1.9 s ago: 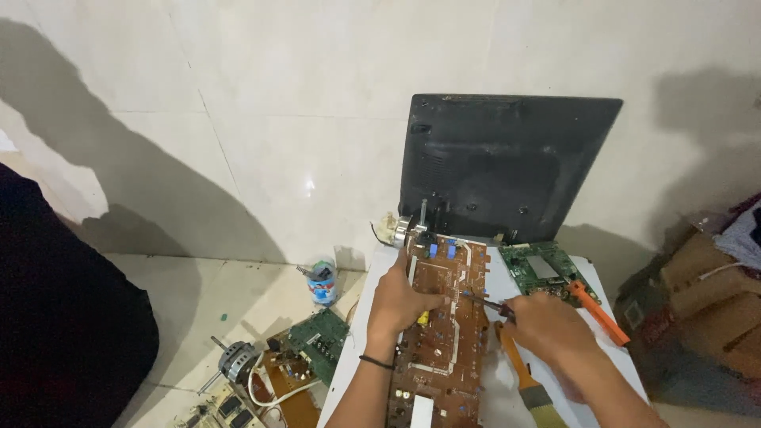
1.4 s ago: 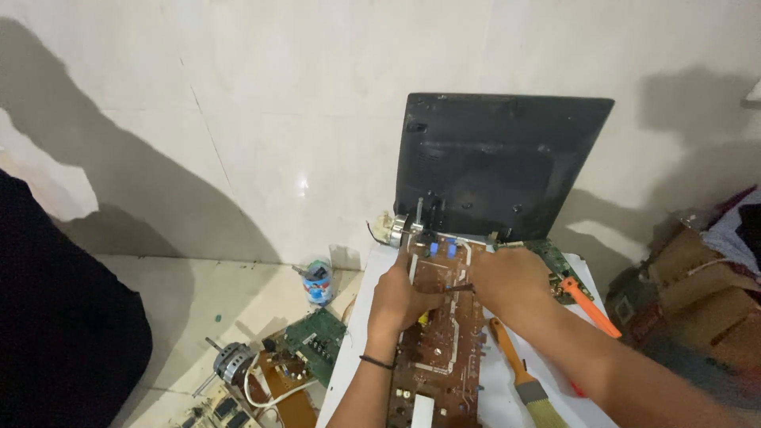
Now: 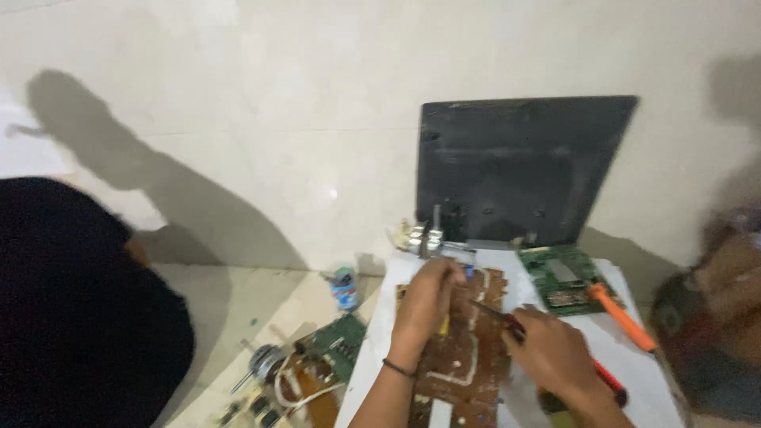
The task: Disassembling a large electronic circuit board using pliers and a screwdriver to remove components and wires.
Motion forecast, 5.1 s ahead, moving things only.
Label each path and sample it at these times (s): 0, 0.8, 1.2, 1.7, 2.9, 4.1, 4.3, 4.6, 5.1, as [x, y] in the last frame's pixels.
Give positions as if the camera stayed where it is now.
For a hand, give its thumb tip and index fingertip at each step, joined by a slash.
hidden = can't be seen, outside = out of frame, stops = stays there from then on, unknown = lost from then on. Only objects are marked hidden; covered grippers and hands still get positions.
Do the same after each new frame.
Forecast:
large brown circuit board: [460, 351] [460, 351] [460, 351] [460, 351] [460, 351] [475, 355] [474, 354] [480, 351] [478, 341]
red-handled pliers: [509, 322] [508, 330] [507, 330] [507, 326] [513, 332] [523, 327] [524, 320] [525, 312] [531, 312]
cut plastic bottle with blue label: [345, 291] [345, 291] [341, 279] [345, 277] [519, 229] [507, 242] stops
left hand: [452, 280]/[457, 280] [330, 274]/[332, 267] [346, 301]/[342, 288] [332, 268]/[332, 268] [503, 212]/[511, 208] [467, 252]/[456, 229] [441, 262]/[430, 261] [439, 266]/[425, 264] [449, 275]/[427, 250]
right hand: [511, 336]/[519, 334] [511, 345]/[523, 344] [511, 342]/[520, 336] [506, 336]/[518, 336] [498, 343]/[523, 361] [506, 343]/[532, 347] [507, 334]/[524, 338] [509, 324]/[515, 328] [511, 315]/[512, 315]

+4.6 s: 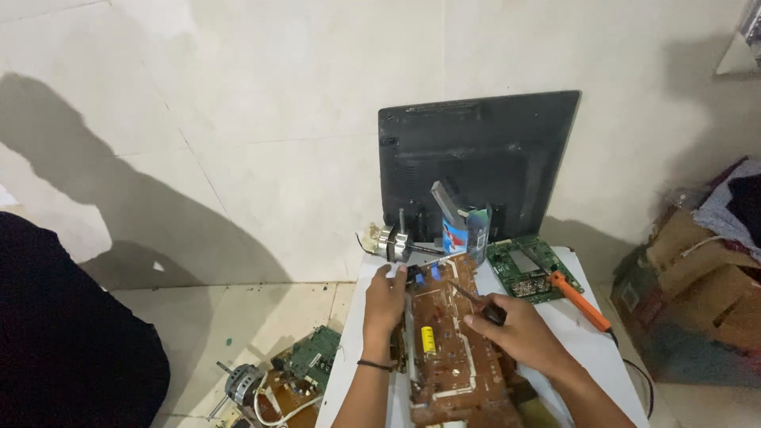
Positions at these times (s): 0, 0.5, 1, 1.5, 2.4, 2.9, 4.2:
large brown circuit board: [451, 350] [447, 340] [428, 326] [429, 327] [435, 328] [437, 326] [442, 326]
red-handled pliers: [485, 308] [491, 307] [476, 304] [470, 306] [468, 296] [466, 281] [472, 297]
left hand: [402, 269]/[390, 268] [411, 278]/[389, 254] [382, 282]/[351, 243] [384, 282]/[350, 240] [397, 288]/[356, 240] [401, 283]/[352, 239] [402, 286]/[358, 240]
right hand: [471, 322]/[478, 325] [472, 312]/[474, 312] [472, 317]/[487, 306] [466, 319]/[484, 310] [465, 300]/[484, 323] [465, 288]/[498, 298] [467, 304]/[487, 311]

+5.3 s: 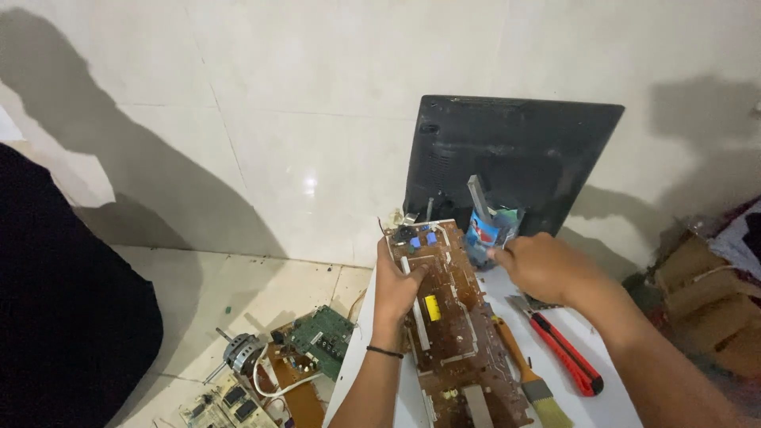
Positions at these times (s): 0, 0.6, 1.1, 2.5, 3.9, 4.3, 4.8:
large brown circuit board: [451, 316] [452, 319] [451, 317] [427, 305] stops
red-handled pliers: [496, 256] [528, 245] [520, 260] [486, 310] [484, 305] [475, 292] [483, 307]
left hand: [431, 264]/[386, 231] [433, 270]/[389, 234] [433, 263]/[388, 232] [382, 256]/[357, 237] [394, 262]/[353, 234] [398, 252]/[346, 232] [391, 258]/[358, 230]
right hand: [504, 250]/[515, 264] [523, 217]/[515, 248] [511, 235]/[504, 259] [481, 316]/[501, 324] [478, 307]/[503, 322] [480, 303]/[502, 307] [476, 309]/[497, 310]

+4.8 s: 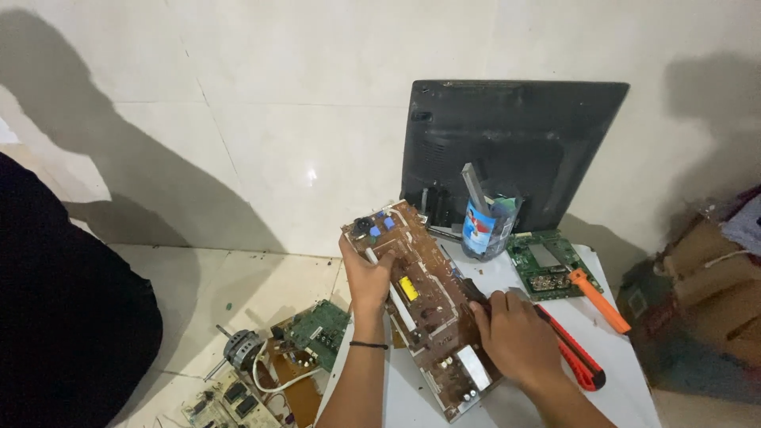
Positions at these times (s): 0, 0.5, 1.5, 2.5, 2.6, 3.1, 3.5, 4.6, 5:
red-handled pliers: [484, 304] [479, 301] [478, 289] [477, 286] [473, 281] [490, 268] [503, 258] [531, 226] [502, 296]
right hand: [476, 307]/[498, 308] [473, 307]/[495, 317] [478, 292]/[501, 308] [477, 291]/[497, 299] [475, 286]/[498, 296] [478, 267]/[494, 275] [511, 259]/[512, 294] [511, 233]/[525, 231] [490, 305]/[479, 306]

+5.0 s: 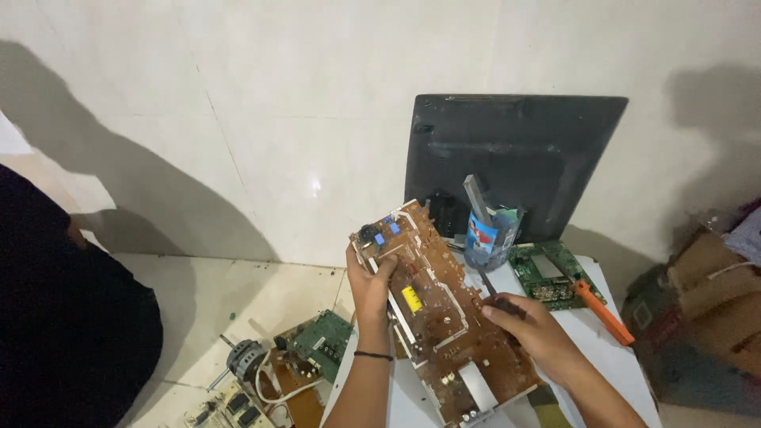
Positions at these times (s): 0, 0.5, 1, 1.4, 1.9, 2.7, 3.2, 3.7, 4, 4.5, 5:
large brown circuit board: [439, 310] [449, 282] [440, 278] [427, 278] [406, 268] [410, 270] [411, 269] [408, 267] [404, 270] [410, 275] [411, 273]
red-handled pliers: [502, 303] [520, 298] [516, 299] [512, 297] [499, 301] [490, 301] [486, 305] [471, 286] [487, 286] [499, 305] [499, 309]
left hand: [390, 261]/[368, 236] [424, 266]/[387, 240] [412, 262]/[390, 236] [397, 250]/[366, 240] [382, 248]/[337, 244] [398, 248]/[345, 245] [401, 258]/[360, 227] [412, 253]/[355, 226] [398, 255]/[353, 227] [396, 255]/[348, 240] [390, 253]/[358, 238]
right hand: [490, 311]/[480, 313] [500, 302]/[494, 298] [498, 310]/[487, 297] [503, 310]/[502, 297] [495, 313]/[499, 290] [488, 311]/[500, 301] [488, 313]/[503, 314] [491, 293]/[499, 302] [489, 283]/[504, 307] [501, 305]/[500, 329] [501, 305]/[506, 328]

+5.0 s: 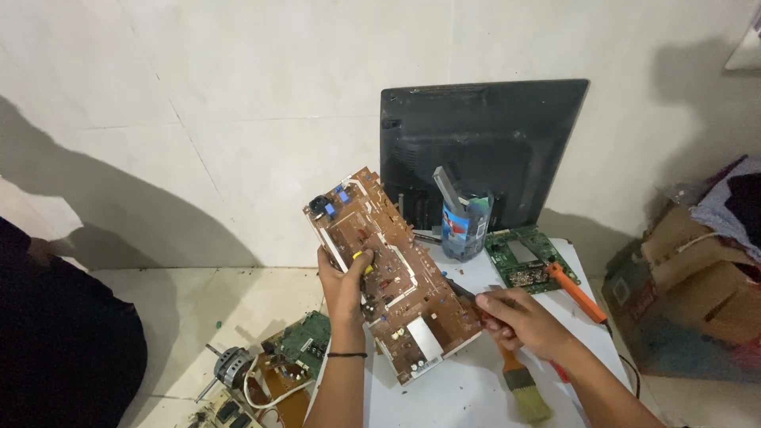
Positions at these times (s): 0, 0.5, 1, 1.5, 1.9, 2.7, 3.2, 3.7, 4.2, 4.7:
large brown circuit board: [390, 272] [394, 278] [401, 289] [402, 286] [404, 285] [402, 281] [378, 272] [365, 266] [373, 283] [382, 292]
red-handled pliers: [479, 302] [480, 303] [476, 311] [492, 275] [501, 221] [483, 310] [488, 302] [483, 302] [487, 327] [489, 338]
left hand: [366, 254]/[336, 240] [368, 255]/[336, 245] [374, 259]/[350, 250] [380, 262]/[350, 246] [392, 264]/[359, 245] [383, 259]/[345, 246] [353, 252]/[311, 255] [339, 248]/[297, 260] [347, 256]/[323, 244] [357, 265]/[329, 255]
right hand: [481, 298]/[487, 320] [481, 307]/[475, 322] [479, 315]/[472, 327] [498, 277]/[487, 296] [484, 230]/[507, 224] [480, 320]/[482, 309] [491, 319]/[491, 298] [484, 316]/[490, 298] [481, 337]/[477, 314] [484, 350]/[478, 325]

